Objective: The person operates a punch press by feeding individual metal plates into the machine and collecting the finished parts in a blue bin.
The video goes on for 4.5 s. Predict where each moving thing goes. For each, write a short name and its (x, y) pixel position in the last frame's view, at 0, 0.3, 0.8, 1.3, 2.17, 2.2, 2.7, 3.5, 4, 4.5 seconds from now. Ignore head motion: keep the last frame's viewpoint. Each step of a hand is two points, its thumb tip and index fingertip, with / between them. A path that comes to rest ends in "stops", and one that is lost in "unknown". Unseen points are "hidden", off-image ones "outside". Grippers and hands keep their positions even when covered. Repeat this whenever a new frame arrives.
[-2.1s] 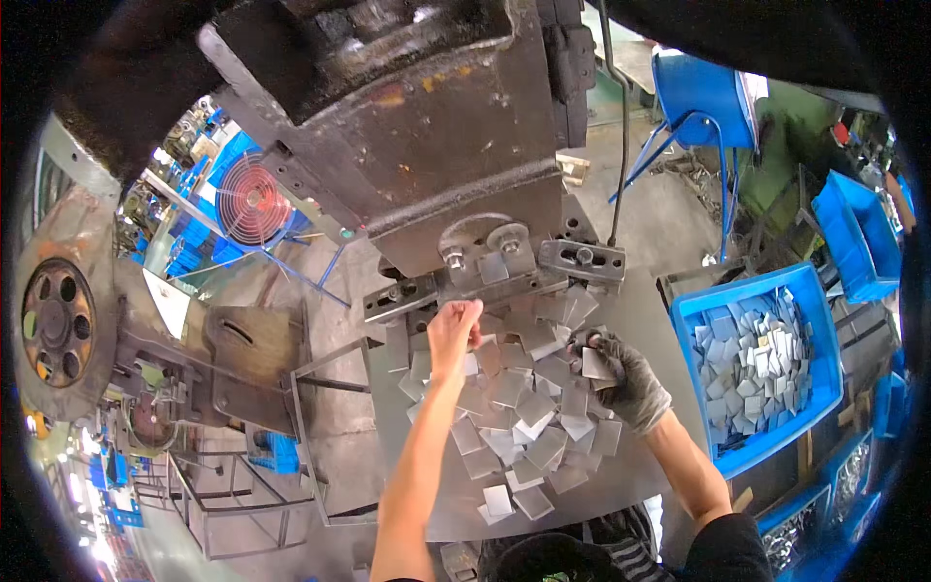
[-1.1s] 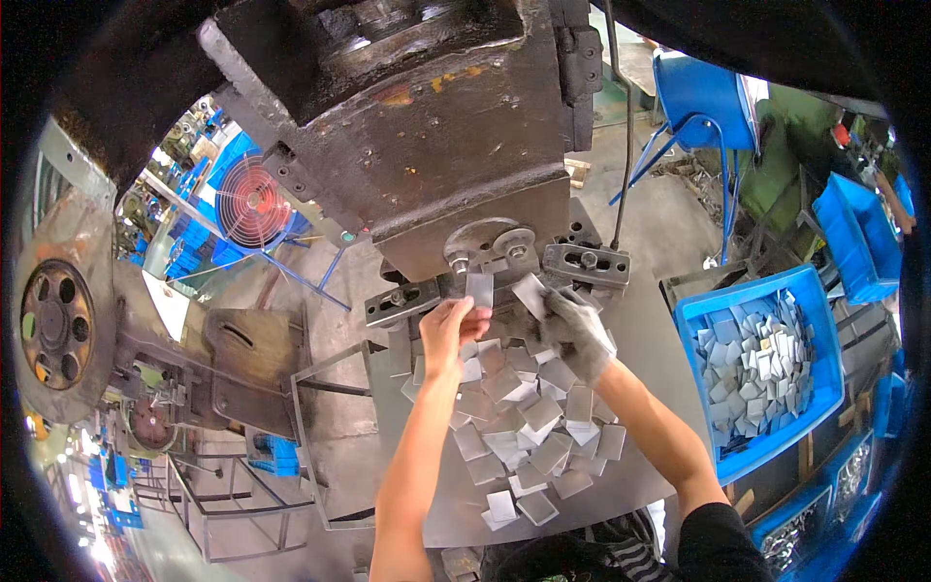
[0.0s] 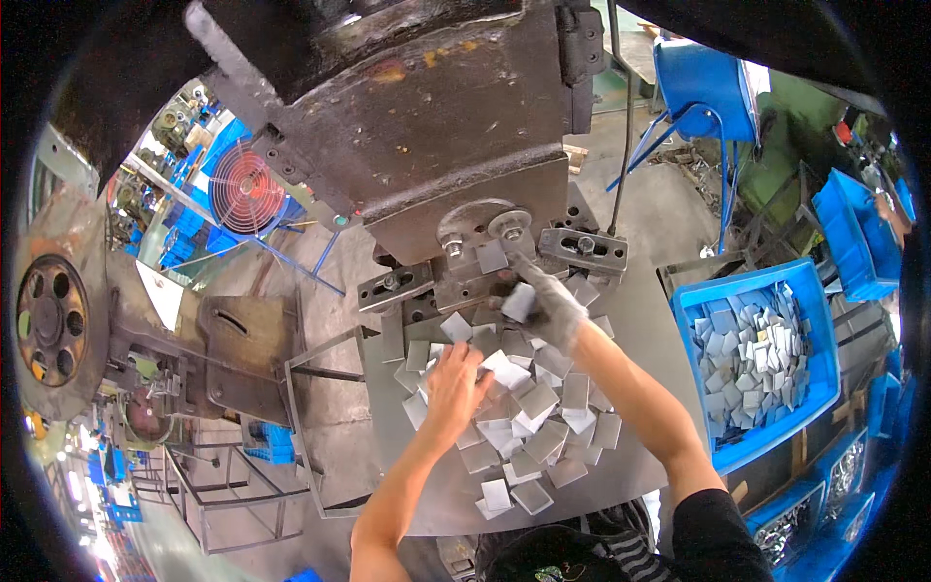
small square metal plate: (492, 256) (528, 275) (591, 366) (584, 348) hidden hidden hidden hidden hidden hidden
small square metal plate: hidden (479, 289) (497, 254) (496, 260) (591, 366) (594, 366) (600, 374) hidden hidden hidden
small square metal plate: hidden hidden hidden (491, 343) (485, 254) (487, 254) (497, 251) (527, 288) (586, 367) (630, 371)
small square metal plate: hidden hidden hidden hidden hidden hidden hidden (470, 353) (499, 252) (521, 270)
stack of metal plates: (519, 306) (545, 315) (593, 378) (585, 351) (593, 379) (595, 380) (600, 378) (549, 325) (586, 379) (630, 373)
left hand: (491, 376)/(478, 361) (472, 296)/(480, 308) (490, 251)/(498, 264) (498, 363)/(487, 325) (475, 259)/(477, 268) (475, 257)/(478, 265) (484, 270)/(481, 281) (474, 321)/(466, 325) (492, 256)/(499, 266) (526, 359)/(506, 343)
right hand: (515, 257)/(502, 271) (541, 279)/(532, 278) (594, 338)/(578, 337) (586, 302)/(580, 317) (596, 338)/(582, 344) (598, 341)/(584, 346) (605, 339)/(601, 356) (543, 285)/(534, 291) (585, 341)/(571, 346) (636, 328)/(635, 352)

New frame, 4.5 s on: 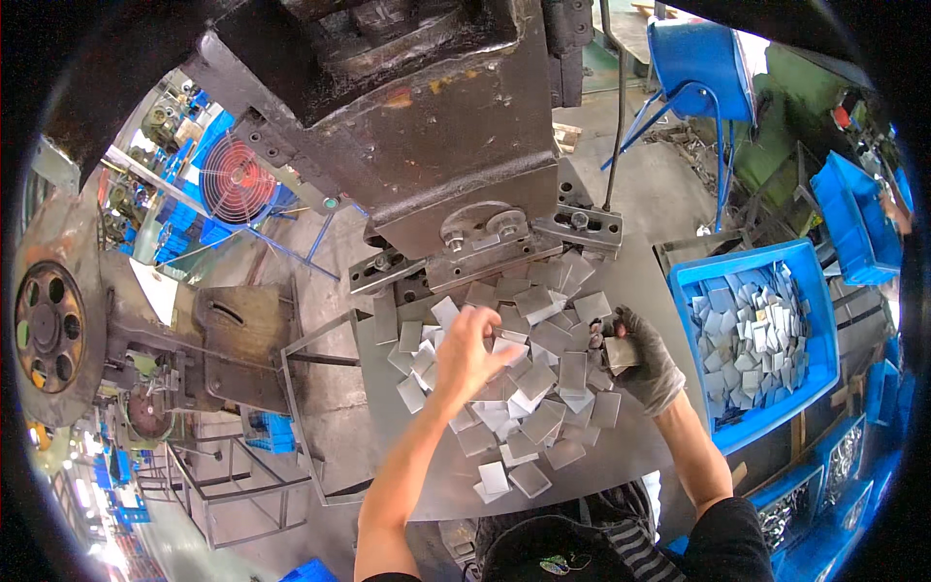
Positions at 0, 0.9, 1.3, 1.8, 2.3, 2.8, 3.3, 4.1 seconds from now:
small square metal plate: (506, 252) (550, 288) (589, 351) (629, 368) (586, 352) hidden hidden hidden
small square metal plate: hidden (470, 290) (484, 235) (482, 236) (480, 237) (500, 253) (572, 338) (579, 353)
small square metal plate: hidden hidden hidden hidden hidden (440, 326) (476, 240) (480, 242)
stack of metal plates: (621, 355) (571, 330) (594, 368) (630, 371) (587, 355) (527, 293) (585, 364) (581, 356)
left hand: (514, 343)/(493, 327) (463, 298)/(459, 304) (476, 240)/(484, 248) (426, 377)/(388, 352) (438, 335)/(417, 316) (443, 319)/(426, 315) (467, 244)/(471, 253) (465, 242)/(473, 250)
right hand: (626, 309)/(625, 333) (571, 288)/(554, 289) (596, 327)/(579, 336) (636, 337)/(618, 338) (579, 315)/(571, 319) (517, 261)/(511, 261) (589, 326)/(572, 327) (581, 317)/(565, 322)

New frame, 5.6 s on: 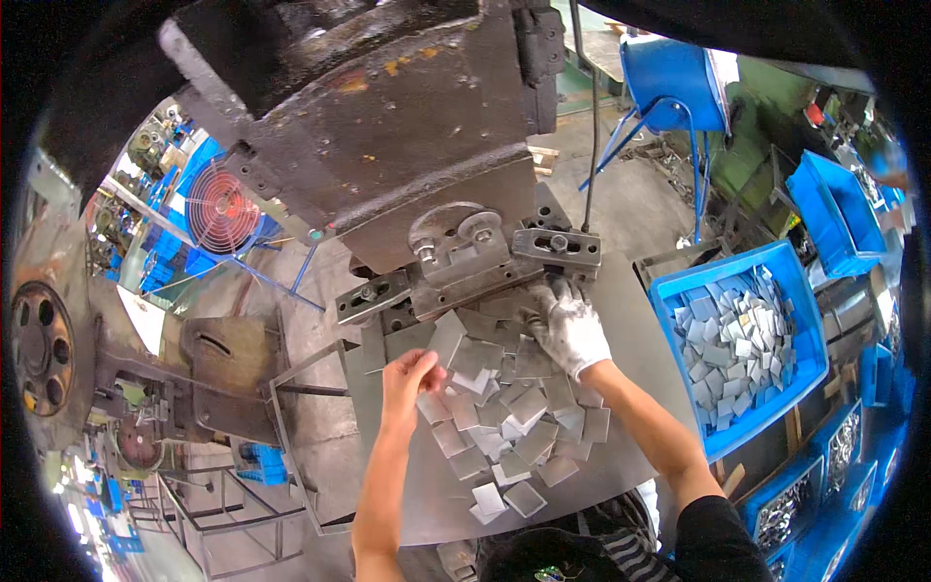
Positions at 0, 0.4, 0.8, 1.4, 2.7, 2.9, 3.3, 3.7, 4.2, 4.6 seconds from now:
small square metal plate: (447, 339) (462, 265) (465, 259) (542, 363) (549, 394) (570, 382) (504, 313) hidden hidden hidden
small square metal plate: hidden hidden hidden hidden (462, 263) (466, 260) (466, 260) (510, 293) (572, 360) (570, 380)
small square metal plate: hidden hidden hidden hidden hidden hidden hidden (449, 275) (464, 260) (462, 263)
left hand: (432, 356)/(437, 362) (456, 273)/(464, 280) (460, 263)/(468, 271) (511, 354)/(510, 347) (451, 270)/(459, 284) (459, 326)/(447, 328) (453, 370)/(444, 361) (442, 287)/(449, 295) (456, 270)/(462, 274) (449, 271)/(459, 286)
right hand: (536, 326)/(542, 292) (500, 381)/(499, 348) (552, 357)/(546, 342) (549, 358)/(541, 349) (556, 376)/(535, 374) (579, 359)/(560, 354) (504, 280)/(489, 284) (530, 288)/(518, 287) (576, 337)/(563, 340) (578, 357)/(562, 341)

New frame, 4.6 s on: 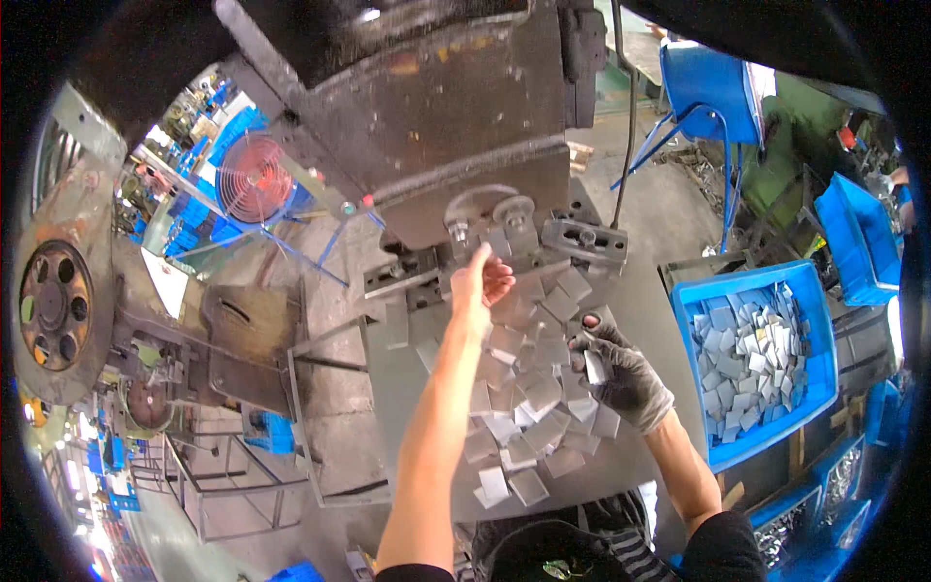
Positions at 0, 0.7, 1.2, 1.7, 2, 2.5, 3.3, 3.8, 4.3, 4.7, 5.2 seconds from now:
small square metal plate: (595, 367) (599, 387) (601, 401) (545, 294) hidden hidden hidden hidden hidden hidden hidden
small square metal plate: (496, 243) (496, 243) (496, 243) (496, 243) (525, 249) (610, 331) (514, 277) hidden hidden hidden hidden
small square metal plate: hidden hidden hidden (494, 334) (488, 255) (502, 241) (504, 242) (600, 352) (596, 375) (598, 365) (509, 275)
small square metal plate: hidden hidden hidden hidden hidden hidden (474, 303) (498, 245) stops
left hand: (488, 248)/(495, 264) (535, 448)/(516, 384) (527, 379)/(513, 354) (489, 334)/(484, 344) (478, 264)/(483, 270) (484, 243)/(490, 262) (495, 339)/(479, 316) (488, 251)/(496, 262) (497, 240)/(504, 250) (489, 311)/(470, 305) (462, 297)/(449, 305)
right hand: (606, 345)/(591, 328) (556, 406)/(542, 389) (607, 381)/(597, 366) (546, 259)/(534, 264) (539, 253)/(533, 250) (627, 330)/(623, 324) (510, 251)/(509, 255) (606, 315)/(592, 328) (600, 334)/(588, 343) (611, 325)/(598, 335) (515, 241)/(505, 250)

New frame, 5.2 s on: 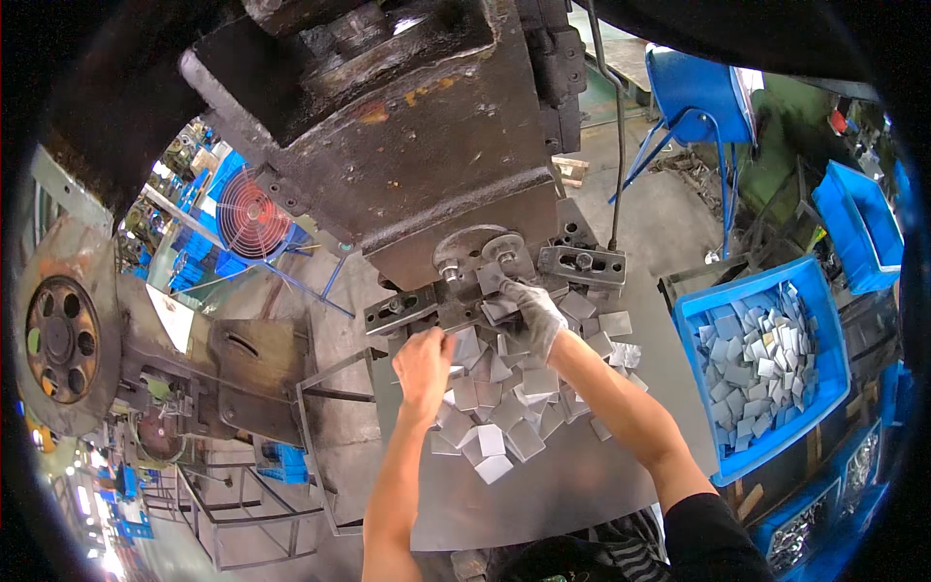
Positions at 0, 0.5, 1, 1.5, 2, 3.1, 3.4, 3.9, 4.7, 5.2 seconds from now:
small square metal plate: (490, 278) (582, 378) (576, 398) (570, 361) hidden hidden hidden hidden hidden hidden
small square metal plate: (464, 345) (484, 275) (483, 278) (488, 283) (504, 303) hidden hidden hidden hidden hidden
small square metal plate: hidden hidden hidden (461, 391) (458, 339) (488, 284) (488, 284) (488, 284) (547, 310) (544, 344)
small square metal plate: hidden hidden hidden hidden hidden (457, 401) (451, 388) (445, 327) (488, 276) (487, 275)
left hand: (452, 336)/(440, 344) (477, 281)/(484, 287) (476, 284)/(484, 293) (467, 410)/(460, 370) (451, 339)/(448, 345) (472, 412)/(457, 382) (462, 398)/(448, 375) (437, 336)/(440, 342) (481, 281)/(490, 288) (477, 281)/(485, 286)
right hand: (500, 275)/(491, 285) (585, 348)/(571, 352) (579, 357)/(571, 367) (569, 323)/(557, 332) (526, 301)/(519, 302) (776, 351)/(777, 338) (646, 309)/(638, 302) (551, 306)/(547, 290) (557, 296)/(555, 290) (557, 321)/(551, 311)

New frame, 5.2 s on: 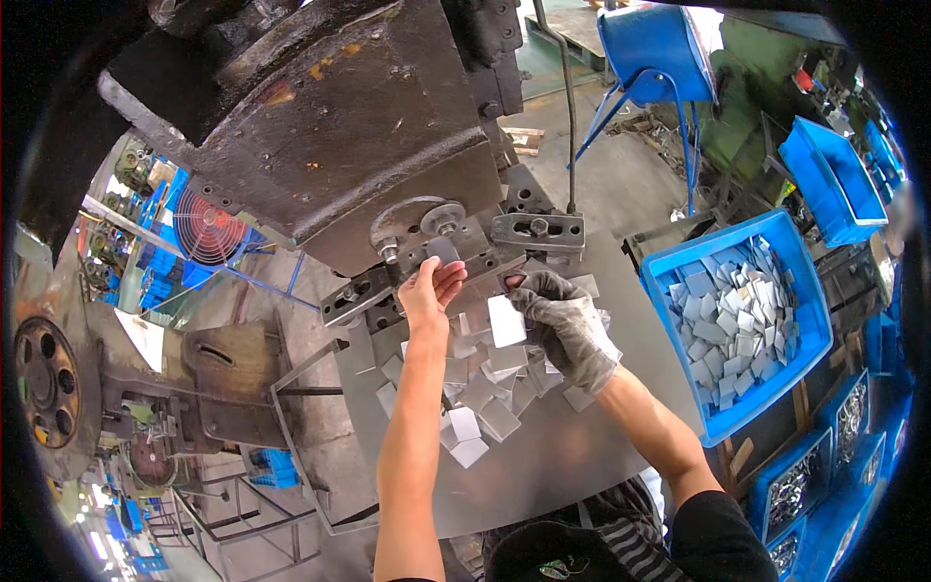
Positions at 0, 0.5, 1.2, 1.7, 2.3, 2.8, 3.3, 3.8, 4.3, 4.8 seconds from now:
small square metal plate: (505, 320) (529, 350) hidden hidden hidden hidden hidden hidden hidden hidden
small square metal plate: (441, 252) (443, 256) (443, 256) (443, 256) (448, 253) (510, 318) hidden hidden hidden hidden
small square metal plate: hidden hidden hidden (462, 366) (438, 344) (505, 330) (557, 359) (569, 401) (564, 416) (622, 423)
left hand: (433, 258)/(442, 263) (458, 292)/(464, 302) (522, 431)/(517, 420) (459, 388)/(464, 392) (435, 365)/(443, 372) (504, 343)/(499, 365) (453, 383)/(446, 357) (326, 255)/(323, 258) (443, 272)/(440, 243) (333, 323)/(330, 311)
right hand: (518, 293)/(511, 283) (534, 316)/(531, 303) (505, 414)/(490, 380) (557, 361)/(548, 360) (456, 257)/(449, 260) (524, 317)/(505, 318) (562, 340)/(548, 339) (565, 381)/(554, 384) (562, 394)/(546, 398) (625, 402)/(612, 407)

